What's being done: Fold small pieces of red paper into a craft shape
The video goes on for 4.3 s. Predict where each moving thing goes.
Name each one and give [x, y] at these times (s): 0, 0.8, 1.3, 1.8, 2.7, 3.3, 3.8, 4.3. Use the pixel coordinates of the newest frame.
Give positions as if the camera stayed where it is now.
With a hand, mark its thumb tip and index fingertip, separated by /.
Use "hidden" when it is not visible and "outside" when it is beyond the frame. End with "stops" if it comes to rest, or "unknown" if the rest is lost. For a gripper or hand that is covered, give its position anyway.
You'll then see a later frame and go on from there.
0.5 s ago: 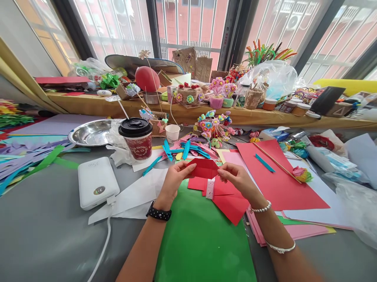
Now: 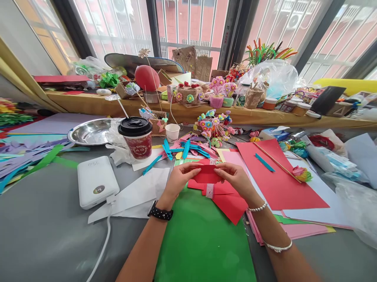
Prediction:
left hand: [201, 170]/[202, 166] [201, 167]/[206, 167] [202, 171]/[204, 170] [204, 172]/[205, 171] stops
right hand: [217, 170]/[213, 169] [219, 171]/[211, 168] [217, 172]/[210, 169] [214, 171]/[210, 173] [211, 173]/[209, 175] [213, 171]/[210, 175] stops

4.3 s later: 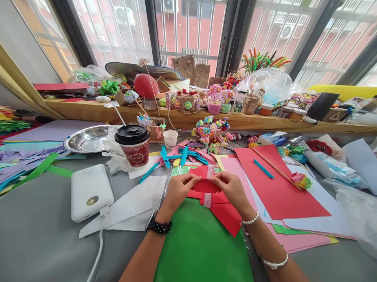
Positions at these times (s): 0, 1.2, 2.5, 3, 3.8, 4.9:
left hand: [200, 179]/[203, 181] [200, 180]/[201, 184] [201, 176]/[200, 176] [201, 176]/[200, 175] [201, 178]/[202, 173] [201, 179]/[203, 178]
right hand: [211, 177]/[210, 183] [213, 175]/[212, 181] [210, 179]/[208, 182] [211, 177]/[208, 182] [215, 178]/[208, 173] [211, 179]/[206, 178]

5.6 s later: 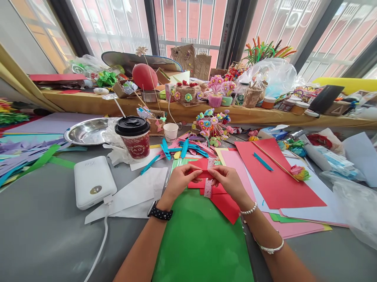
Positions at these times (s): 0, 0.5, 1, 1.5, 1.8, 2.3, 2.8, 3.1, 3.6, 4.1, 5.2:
small folded red paper piece: [204, 175] [205, 175] [202, 174] [199, 173] [198, 173] [203, 181] [202, 182] [202, 183] [203, 184] [203, 185] [214, 169]
left hand: [202, 172]/[203, 172] [202, 172]/[203, 172] [199, 168]/[194, 159] [198, 167]/[191, 158] [198, 168]/[191, 157] [205, 175]/[200, 162] [205, 176]/[201, 164] [205, 176]/[201, 165] [206, 177]/[202, 165] [206, 177]/[202, 165] [207, 170]/[213, 163]
right hand: [210, 170]/[207, 173] [210, 168]/[211, 178] [209, 172]/[210, 182] [206, 174]/[201, 182] [202, 177]/[199, 185] [211, 169]/[208, 175] [207, 173]/[205, 179] [207, 174]/[205, 179] [207, 172]/[208, 181] [208, 172]/[209, 182] [223, 159]/[209, 174]

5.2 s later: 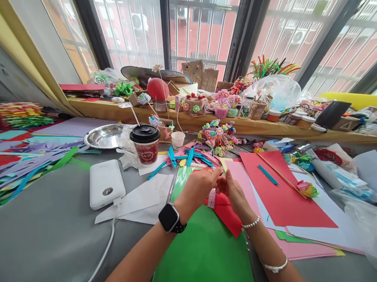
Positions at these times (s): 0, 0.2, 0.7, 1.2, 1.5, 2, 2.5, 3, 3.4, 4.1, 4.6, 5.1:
small folded red paper piece: [219, 179] [220, 179] [221, 180] [219, 178] [209, 171] [211, 179] [214, 178] [213, 182] [213, 183] [214, 183] [212, 177] [212, 178]
left hand: [212, 179]/[218, 173] [215, 179]/[218, 179] [218, 178]/[219, 182] [216, 176]/[218, 177] [212, 168]/[211, 168] [213, 176]/[211, 173] [212, 176]/[211, 169] [213, 181]/[213, 179] [214, 181]/[215, 179] [215, 181]/[214, 180] [210, 179]/[211, 176] [210, 176]/[209, 175]
right hand: [229, 170]/[214, 183] [228, 169]/[216, 184] [227, 171]/[219, 186] [227, 170]/[216, 181] [219, 174]/[215, 174] [217, 181]/[218, 190] [220, 177]/[218, 181] [220, 179]/[219, 184] [218, 179]/[215, 181] [219, 181]/[216, 182] [221, 180]/[214, 177] [220, 179]/[214, 176]

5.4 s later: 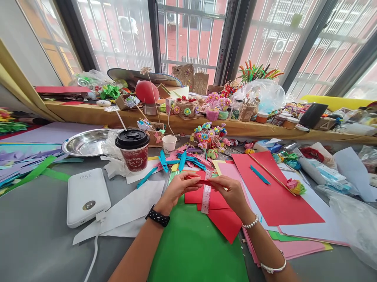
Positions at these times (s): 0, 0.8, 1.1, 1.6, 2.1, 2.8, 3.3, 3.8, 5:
left hand: [201, 178]/[199, 177] [200, 177]/[199, 178] [202, 177]/[199, 174] [204, 182]/[198, 171] [203, 185]/[201, 175] [202, 180]/[201, 180] [202, 180]/[202, 177] [201, 178]/[201, 176] [207, 182]/[205, 182]
right hand: [214, 182]/[207, 179] [210, 187]/[205, 179] [211, 184]/[205, 182] [210, 184]/[203, 182] [209, 185]/[202, 181] [206, 189]/[201, 180] [208, 186]/[206, 179] [209, 185]/[206, 182] [211, 180]/[210, 184]

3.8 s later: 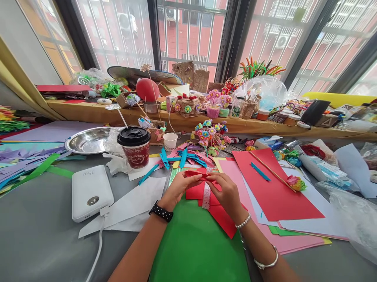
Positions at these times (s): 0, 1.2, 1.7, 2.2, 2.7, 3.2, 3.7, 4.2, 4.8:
small folded red paper piece: [202, 175] [206, 178] [206, 183] [208, 179] [207, 179] [205, 186] [203, 190] [201, 195] [201, 195]
left hand: [202, 175]/[202, 173] [207, 179]/[206, 179] [207, 178]/[207, 184] [206, 181]/[207, 181] [205, 179]/[210, 177] [203, 184]/[206, 189] [203, 186]/[201, 195] [202, 189]/[199, 197] [202, 191]/[199, 200]
right hand: [210, 181]/[206, 179] [212, 177]/[211, 180] [212, 178]/[208, 180] [212, 180]/[209, 181] [214, 179]/[210, 176] [210, 186]/[205, 183] [205, 190]/[203, 189] [203, 191]/[202, 194] [204, 193]/[204, 200]

